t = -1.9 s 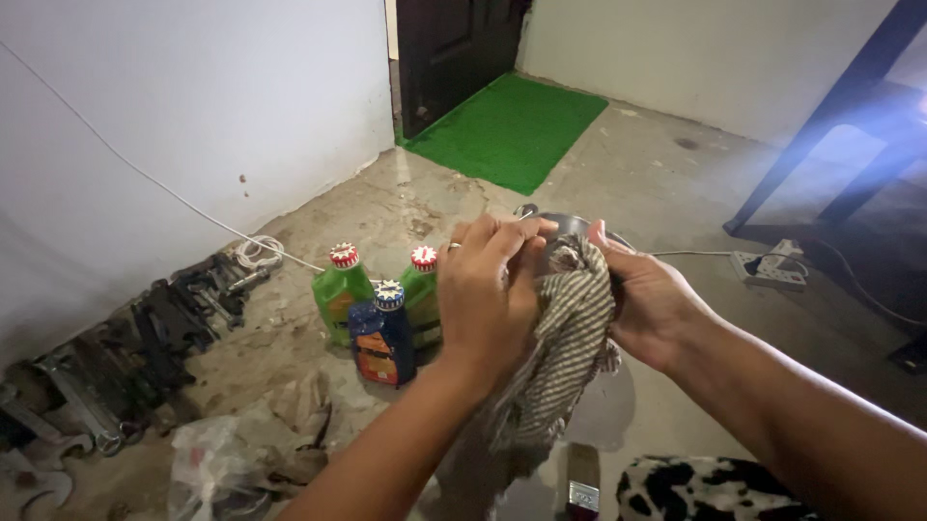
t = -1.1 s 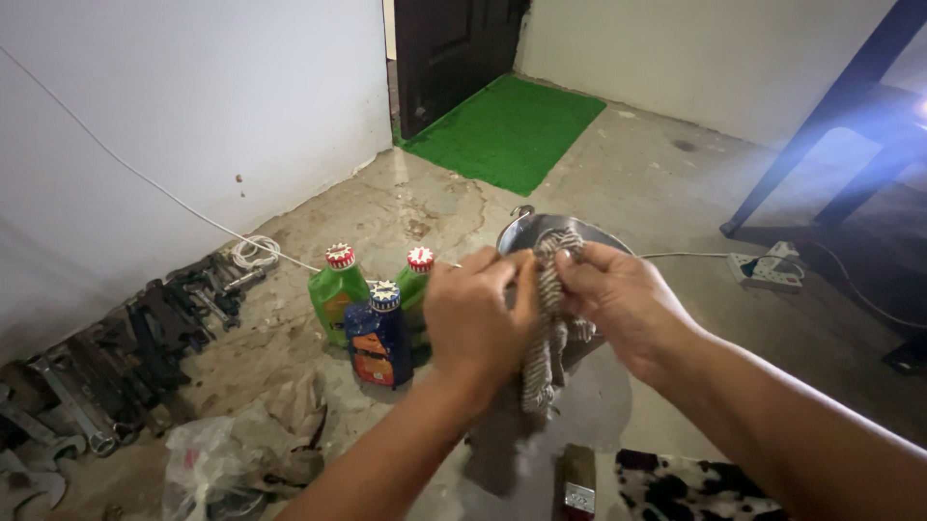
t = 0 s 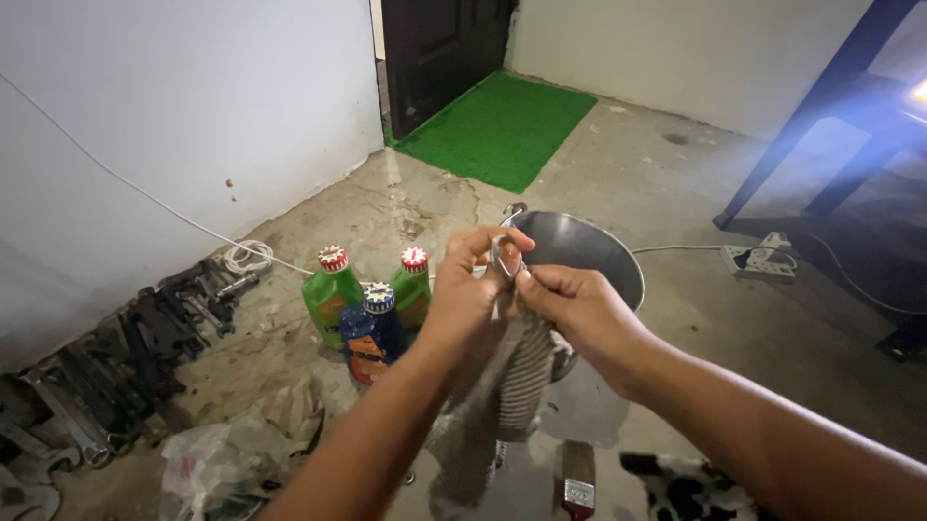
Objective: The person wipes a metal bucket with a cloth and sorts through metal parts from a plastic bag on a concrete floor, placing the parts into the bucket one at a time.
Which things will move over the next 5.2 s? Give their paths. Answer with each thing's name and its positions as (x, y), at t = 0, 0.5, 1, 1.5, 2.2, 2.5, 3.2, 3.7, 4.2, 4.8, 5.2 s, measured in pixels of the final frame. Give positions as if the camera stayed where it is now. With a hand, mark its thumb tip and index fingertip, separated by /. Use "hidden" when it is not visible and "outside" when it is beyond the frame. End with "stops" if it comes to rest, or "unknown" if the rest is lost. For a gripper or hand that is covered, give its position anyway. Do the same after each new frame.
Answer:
striped cloth: (500, 384) (559, 407) (523, 414) (567, 392) (518, 404) (492, 366) (508, 397) (475, 391) (316, 412) (354, 398) (382, 386)
small metal scissors: (507, 263) (512, 263) (504, 251) (508, 263) (490, 260) (445, 211) (180, 360) (1, 424) outside stops
translucent white plastic bag of parts: (220, 466) (220, 466) (220, 466) (220, 466) (220, 466) (220, 466) (220, 466) (220, 466) (220, 466) (220, 466) (45, 438)
left hand: (512, 249)/(520, 247) (508, 264)/(514, 248) (494, 250)/(495, 224) (488, 251)/(501, 238) (497, 237)/(482, 262) (454, 206)/(461, 224) (134, 323)/(202, 335) outside/(33, 414) outside (37, 393)/(92, 406) (193, 502)/(222, 469)
right hand: (522, 278)/(505, 305) (532, 262)/(549, 278) (541, 247)/(529, 283) (537, 237)/(540, 293) (512, 273)/(514, 305) (465, 248)/(470, 245) (532, 326)/(529, 324) (506, 335)/(498, 326) (278, 353)/(278, 335) (340, 323)/(336, 315) (373, 305)/(371, 317)

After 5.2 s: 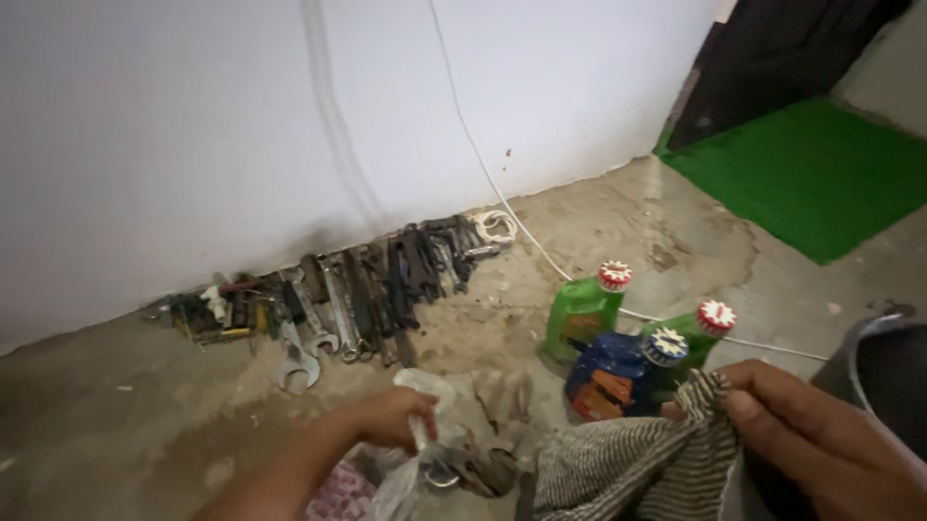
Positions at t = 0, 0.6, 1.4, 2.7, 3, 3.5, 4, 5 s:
striped cloth: (645, 463) outside outside outside stops
translucent white plastic bag of parts: (427, 441) outside outside outside outside outside outside outside
left hand: (410, 457)/(438, 436) (430, 422)/(432, 423) outside outside outside outside outside outside
right hand: (736, 401)/(711, 406) outside/(909, 467) outside outside outside outside outside outside

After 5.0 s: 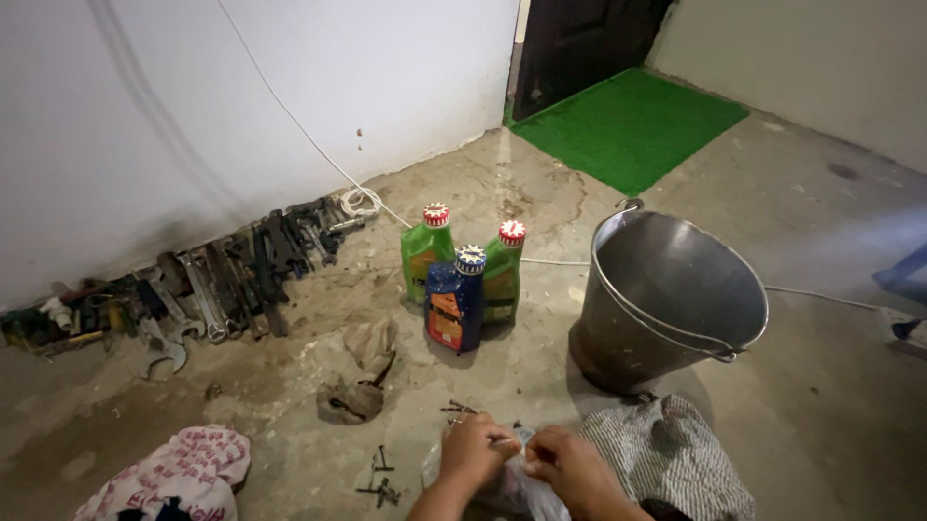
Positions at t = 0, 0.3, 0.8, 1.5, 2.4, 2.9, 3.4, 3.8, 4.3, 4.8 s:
translucent white plastic bag of parts: (514, 485) (515, 484) (519, 486) (516, 477) (521, 484) (520, 482) (525, 483) (531, 476) (533, 483) (531, 484)
left hand: (519, 450)/(511, 445) (515, 451)/(513, 445) (525, 455)/(527, 442) (546, 452)/(535, 447) (538, 449)/(527, 450) (527, 444)/(515, 446) (536, 449)/(537, 448) (528, 447)/(529, 444) (537, 453)/(531, 446) (540, 445)/(536, 447)
right hand: (530, 472)/(534, 456) (540, 478)/(545, 470) (548, 461)/(551, 470) (545, 453)/(549, 457) (554, 445)/(551, 454) (540, 452)/(540, 454) (556, 452)/(563, 458) (551, 436)/(580, 412) (558, 459)/(565, 442) (560, 449)/(574, 453)

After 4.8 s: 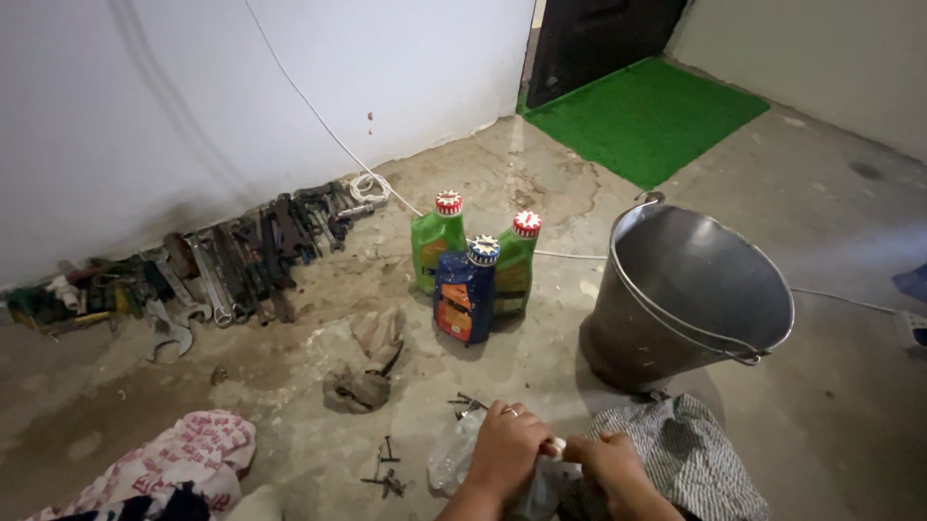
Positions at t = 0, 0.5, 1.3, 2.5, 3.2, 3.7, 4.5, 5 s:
translucent white plastic bag of parts: (539, 480) (530, 479) (527, 475) (512, 452) (524, 436) (496, 454) (502, 448) (498, 428)
left hand: (550, 443)/(546, 444) (542, 446)/(536, 438) (533, 433)/(524, 430) (548, 402)/(548, 373) (540, 373)/(534, 377) (523, 350)/(523, 409) (457, 498)/(464, 459) (468, 434)/(468, 408)
right hand: (569, 447)/(582, 450) (565, 441)/(592, 416) (558, 443)/(584, 425) (559, 401)/(564, 399) (561, 390)/(555, 410) (590, 334)/(588, 367) (528, 491)/(513, 476) (533, 446)/(510, 427)

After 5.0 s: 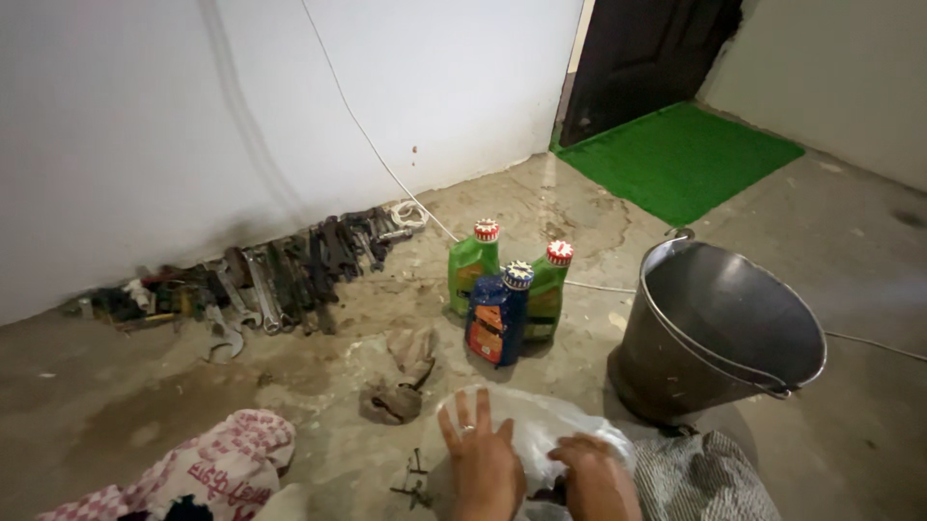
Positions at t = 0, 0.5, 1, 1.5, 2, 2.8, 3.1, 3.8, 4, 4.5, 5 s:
translucent white plastic bag of parts: (539, 441) (547, 460) (539, 475) (546, 462) (528, 463) (498, 464) (498, 464) (498, 464) (498, 464) (542, 490) (538, 492)
small clear plastic bag: hidden hidden hidden hidden hidden (472, 372) (404, 377) (302, 499) (319, 469) stops
left hand: (510, 445)/(510, 422) (508, 485)/(515, 456) (513, 464)/(523, 474) (526, 459)/(529, 449) (500, 477)/(515, 464) (501, 410)/(480, 351) (407, 399)/(427, 376) (338, 467)/(318, 465) (349, 430)/(326, 430) (455, 389)/(444, 384) (468, 402)/(460, 398)
right hand: (570, 466)/(548, 446) (546, 496)/(537, 463) (605, 509)/(600, 502) (589, 500)/(591, 477) (538, 426)/(535, 409) (511, 360)/(490, 383) (484, 370)/(472, 378) (479, 396)/(481, 397) (483, 402)/(483, 400) (520, 505)/(503, 469) (522, 504)/(498, 477)

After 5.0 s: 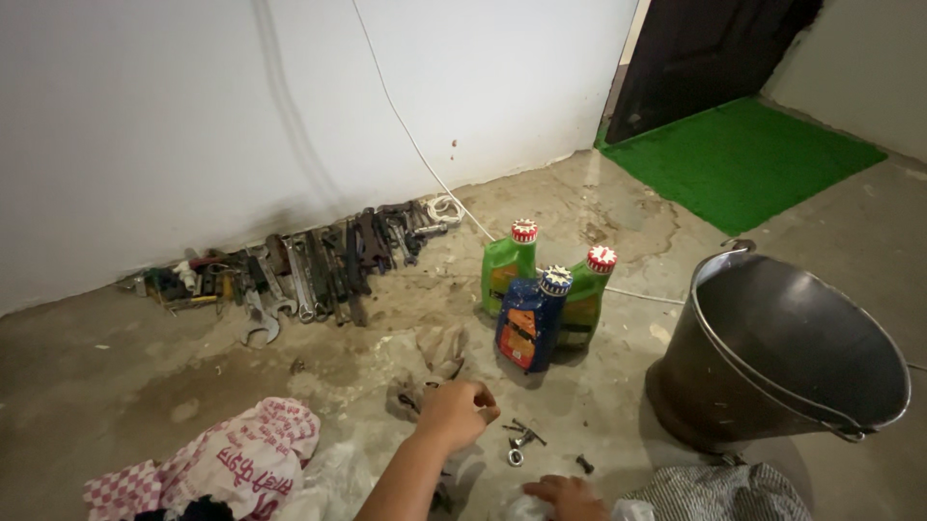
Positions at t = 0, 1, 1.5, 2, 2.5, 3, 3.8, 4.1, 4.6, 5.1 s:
striped cloth: (721, 495) (721, 495) (721, 495) (721, 495) (779, 511) (733, 504) (717, 506) (716, 506) (723, 508) (712, 504)
translucent white plastic bag of parts: (565, 509) (549, 496) stops
small metal bolt: (520, 439) (520, 439) (520, 439) (527, 435) (534, 432) (640, 461) (634, 467) (631, 463) (644, 477) (629, 458)
left hand: (497, 413)/(489, 407) (465, 425)/(469, 402) (507, 451)/(513, 429) (524, 441)/(531, 434) (538, 436)/(539, 423) (636, 452)/(625, 441) (622, 463)/(608, 438) (617, 468)/(611, 423) (638, 480)/(642, 450) (623, 461)/(602, 411)
right hand: (547, 518)/(522, 487) (536, 458)/(530, 442) (576, 469)/(578, 440) (650, 504)/(651, 495) (667, 485)/(674, 486) (649, 473)/(642, 478) (655, 479)/(647, 483) (666, 465)/(641, 485) (638, 483)/(635, 487) (649, 475)/(648, 483)

